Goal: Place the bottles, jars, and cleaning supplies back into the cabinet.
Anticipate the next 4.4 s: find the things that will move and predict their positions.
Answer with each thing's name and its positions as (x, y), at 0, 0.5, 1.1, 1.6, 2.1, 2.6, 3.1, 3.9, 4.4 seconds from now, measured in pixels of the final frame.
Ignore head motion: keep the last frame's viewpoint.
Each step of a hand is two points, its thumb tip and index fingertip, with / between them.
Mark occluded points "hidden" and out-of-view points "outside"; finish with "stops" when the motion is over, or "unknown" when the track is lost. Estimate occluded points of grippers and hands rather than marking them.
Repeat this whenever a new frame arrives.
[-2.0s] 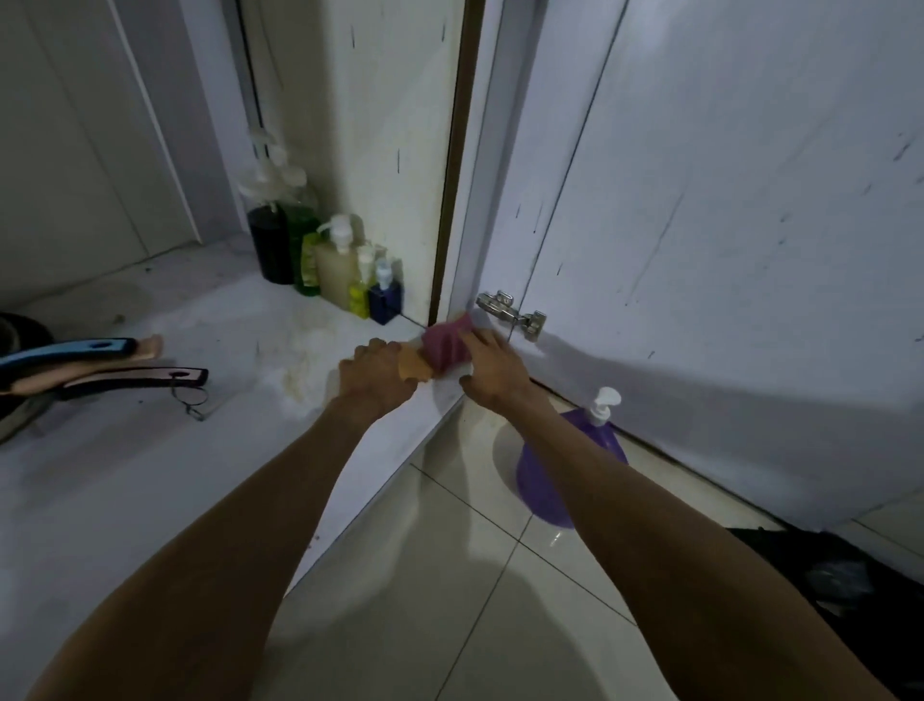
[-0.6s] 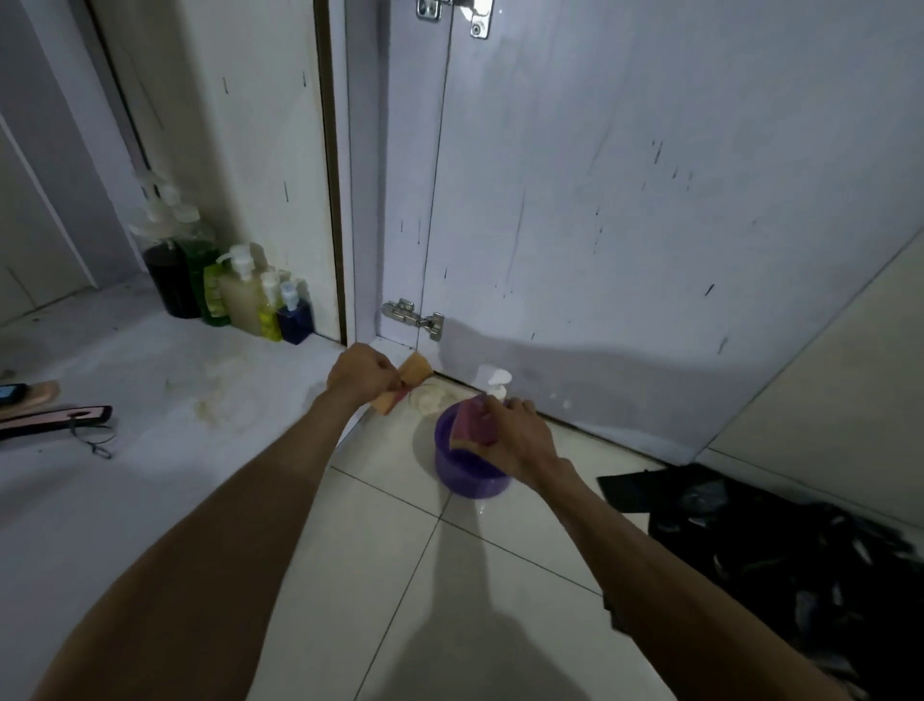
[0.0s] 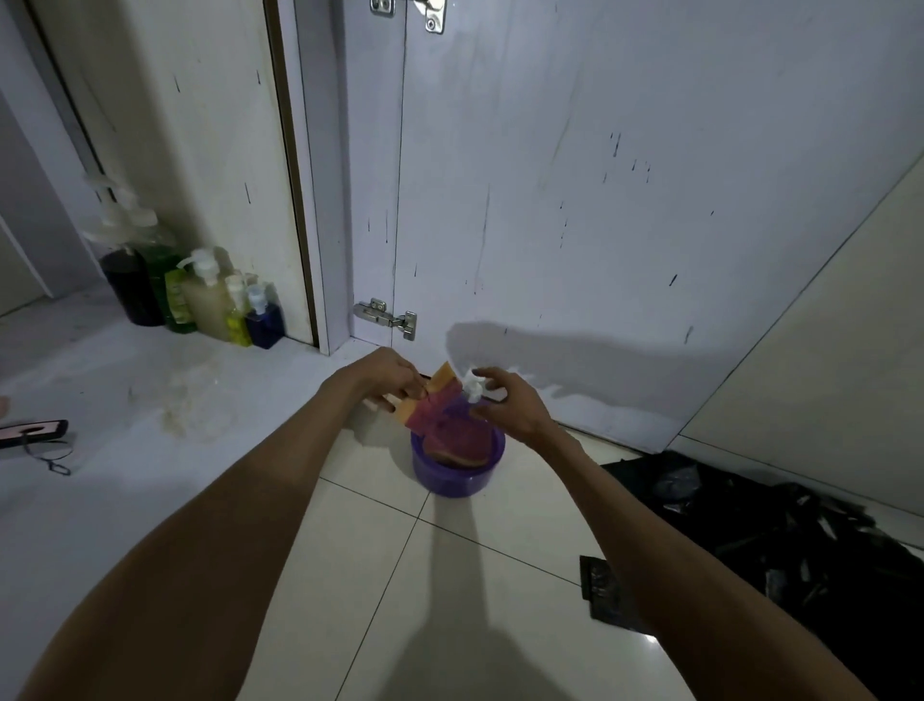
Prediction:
pink and orange sponge: (432, 399) (454, 406) (460, 429) (384, 342) (137, 243) (82, 306) (30, 327) stops
pink and orange sponge: (461, 444) (461, 444) (454, 454) (377, 370) (111, 273) (64, 331) (22, 348) (11, 347) hidden
purple soap dispenser with sponge holder: (458, 460) (458, 460) (455, 461) (379, 377) (137, 285) (86, 341) (43, 368) (61, 362) (61, 362)
left hand: (419, 393)/(425, 390) (450, 382)/(447, 379) (437, 420)/(429, 421) (361, 337)/(350, 337) (95, 237)/(76, 239) (42, 306)/(16, 315) (9, 339)/outside (191, 362)/(165, 311) (460, 375)/(462, 323)
right hand: (473, 411)/(474, 375) (468, 399)/(482, 415) (467, 428)/(493, 454) (394, 337)/(416, 365) (137, 235)/(188, 266) (103, 297)/(127, 301) (61, 340)/(87, 329) (230, 365)/(244, 320) (514, 403)/(537, 357)

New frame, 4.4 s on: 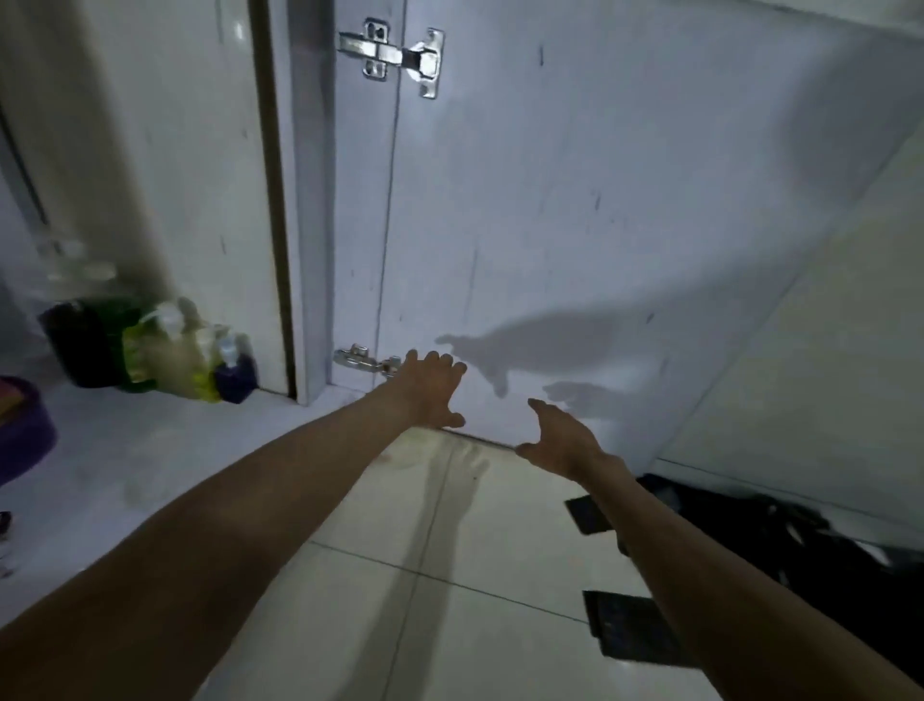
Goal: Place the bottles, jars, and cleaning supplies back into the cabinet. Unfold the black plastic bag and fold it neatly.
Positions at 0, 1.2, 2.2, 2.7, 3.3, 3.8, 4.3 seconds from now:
bunch of black plastic bags: (772, 564) (782, 574) (598, 499) (539, 497) (474, 533) (540, 539) (554, 549)
left hand: (462, 420)/(458, 367) (724, 639)/(737, 553) (509, 434)/(507, 434) (432, 435)/(423, 426) (459, 608)/(416, 547) (465, 519)/(449, 514) (559, 585)/(513, 554)
right hand: (517, 445)/(533, 396) (791, 645)/(838, 593) (565, 472)/(565, 466) (507, 425)/(479, 426) (506, 581)/(476, 540) (492, 522)/(477, 493) (562, 520)/(538, 513)

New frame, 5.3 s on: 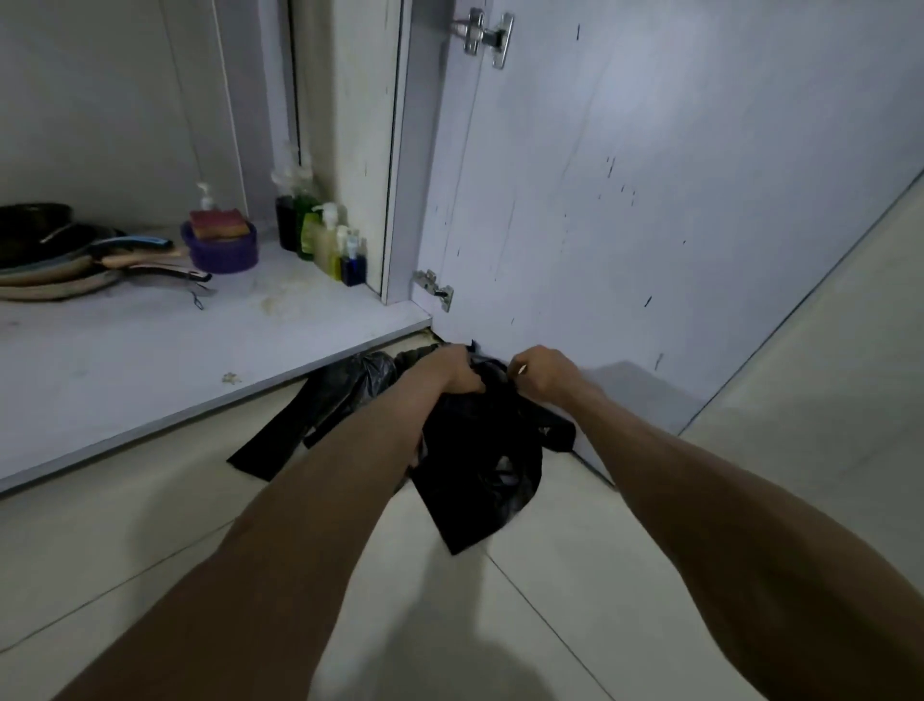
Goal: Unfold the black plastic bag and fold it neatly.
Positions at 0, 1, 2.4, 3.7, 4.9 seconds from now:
bunch of black plastic bags: (462, 426) (457, 428) (406, 437) stops
black plastic bag: hidden (508, 298) (349, 320) outside outside
left hand: (480, 385)/(465, 376) (460, 365)/(428, 362) (263, 339)/(253, 333) outside outside
right hand: (522, 380)/(511, 382) (556, 221)/(547, 216) (390, 229)/(387, 237) (21, 398)/(16, 373) (183, 641)/(173, 633)

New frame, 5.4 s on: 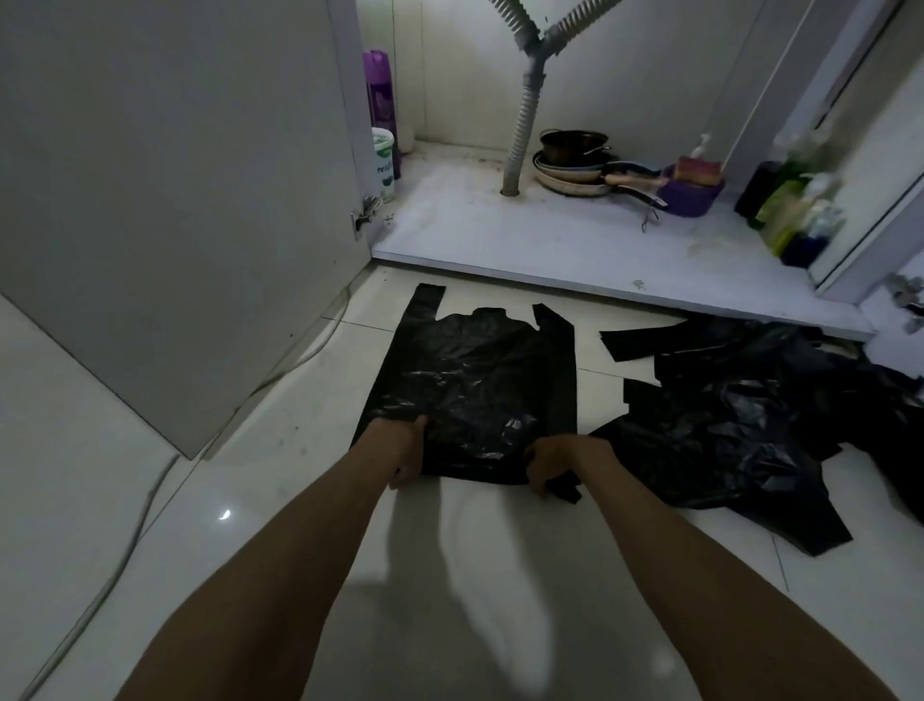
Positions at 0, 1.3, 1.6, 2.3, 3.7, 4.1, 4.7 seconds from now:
black plastic bag: (469, 393) (419, 461) (419, 523) (419, 489) (408, 485) (424, 499) (421, 498)
left hand: (393, 491)/(418, 419) (432, 480)/(404, 410) (434, 467)/(398, 417) (431, 478)/(404, 392) (430, 479)/(404, 391) (434, 480)/(409, 389) (401, 512)/(410, 407)
right hand: (538, 496)/(533, 475) (485, 449)/(507, 417) (499, 442)/(522, 446) (517, 376)/(552, 377) (525, 359)/(558, 319) (494, 420)/(521, 377) (468, 483)/(479, 403)

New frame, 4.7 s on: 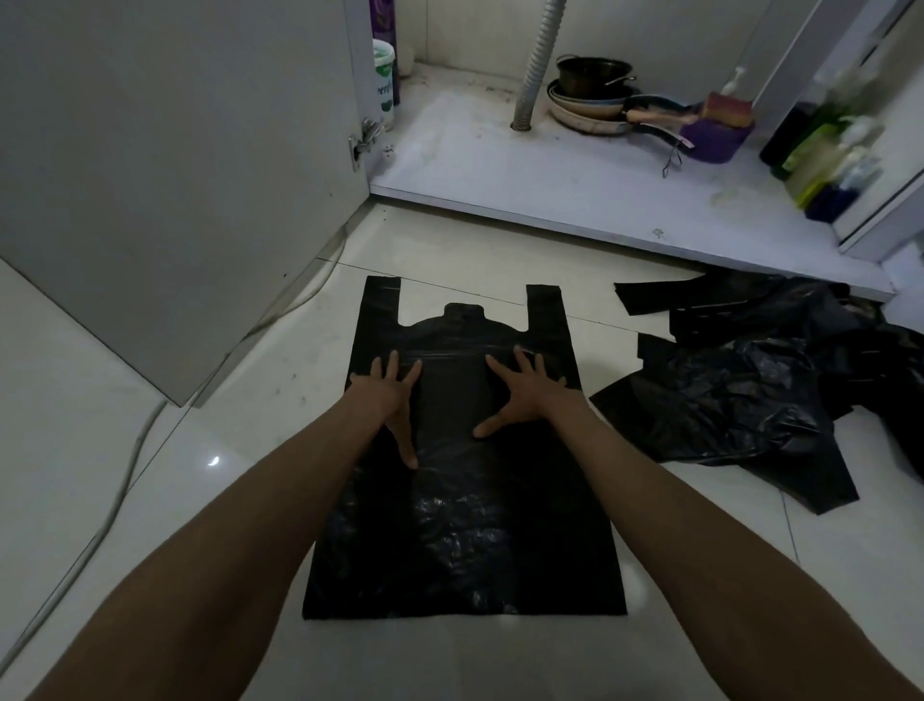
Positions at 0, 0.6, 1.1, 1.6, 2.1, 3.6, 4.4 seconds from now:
black plastic bag: (462, 455) (459, 399) (474, 503) stops
black plastic bag: hidden hidden (742, 436) (770, 464) (736, 243) (501, 290) (483, 260)
left hand: (410, 465)/(417, 357) (408, 403)/(420, 321) (630, 426)/(614, 371) (650, 399)/(641, 395) (782, 63)/(703, 57) (434, 154)/(431, 127) (446, 152)/(430, 130)
right hand: (479, 436)/(489, 355) (471, 385)/(486, 317) (677, 422)/(703, 382) (707, 430)/(713, 433) (788, 67)/(807, 56) (648, 148)/(639, 150) (556, 183)/(569, 166)

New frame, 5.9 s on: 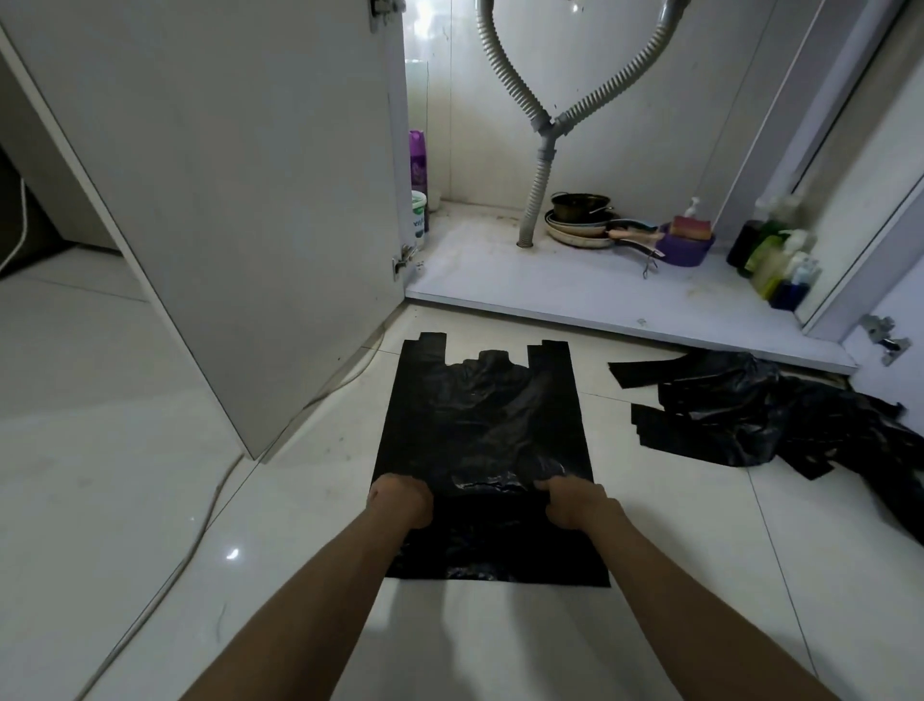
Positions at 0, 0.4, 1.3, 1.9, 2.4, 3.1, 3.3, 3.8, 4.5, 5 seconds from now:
black plastic bag: (484, 434) (481, 442) (479, 469) (482, 455) (488, 437) (508, 426) stops
black plastic bag: hidden hidden hidden hidden hidden (704, 407) (692, 417) (673, 453) (624, 502) (630, 538)
left hand: (415, 513)/(402, 510) (411, 528)/(399, 518) (446, 505)/(444, 476) (432, 518)/(412, 452) (462, 494)/(468, 423) (587, 466)/(579, 412) (634, 477)/(642, 431) (632, 512)/(625, 505) (679, 454)/(656, 444) (662, 466)/(665, 468)
right hand: (550, 506)/(534, 486) (554, 526)/(546, 494) (515, 523)/(521, 493) (560, 520)/(571, 467) (519, 485)/(508, 419) (657, 472)/(685, 449) (663, 481)/(673, 464) (693, 521)/(699, 528) (668, 511)/(670, 502) (711, 458)/(701, 505)

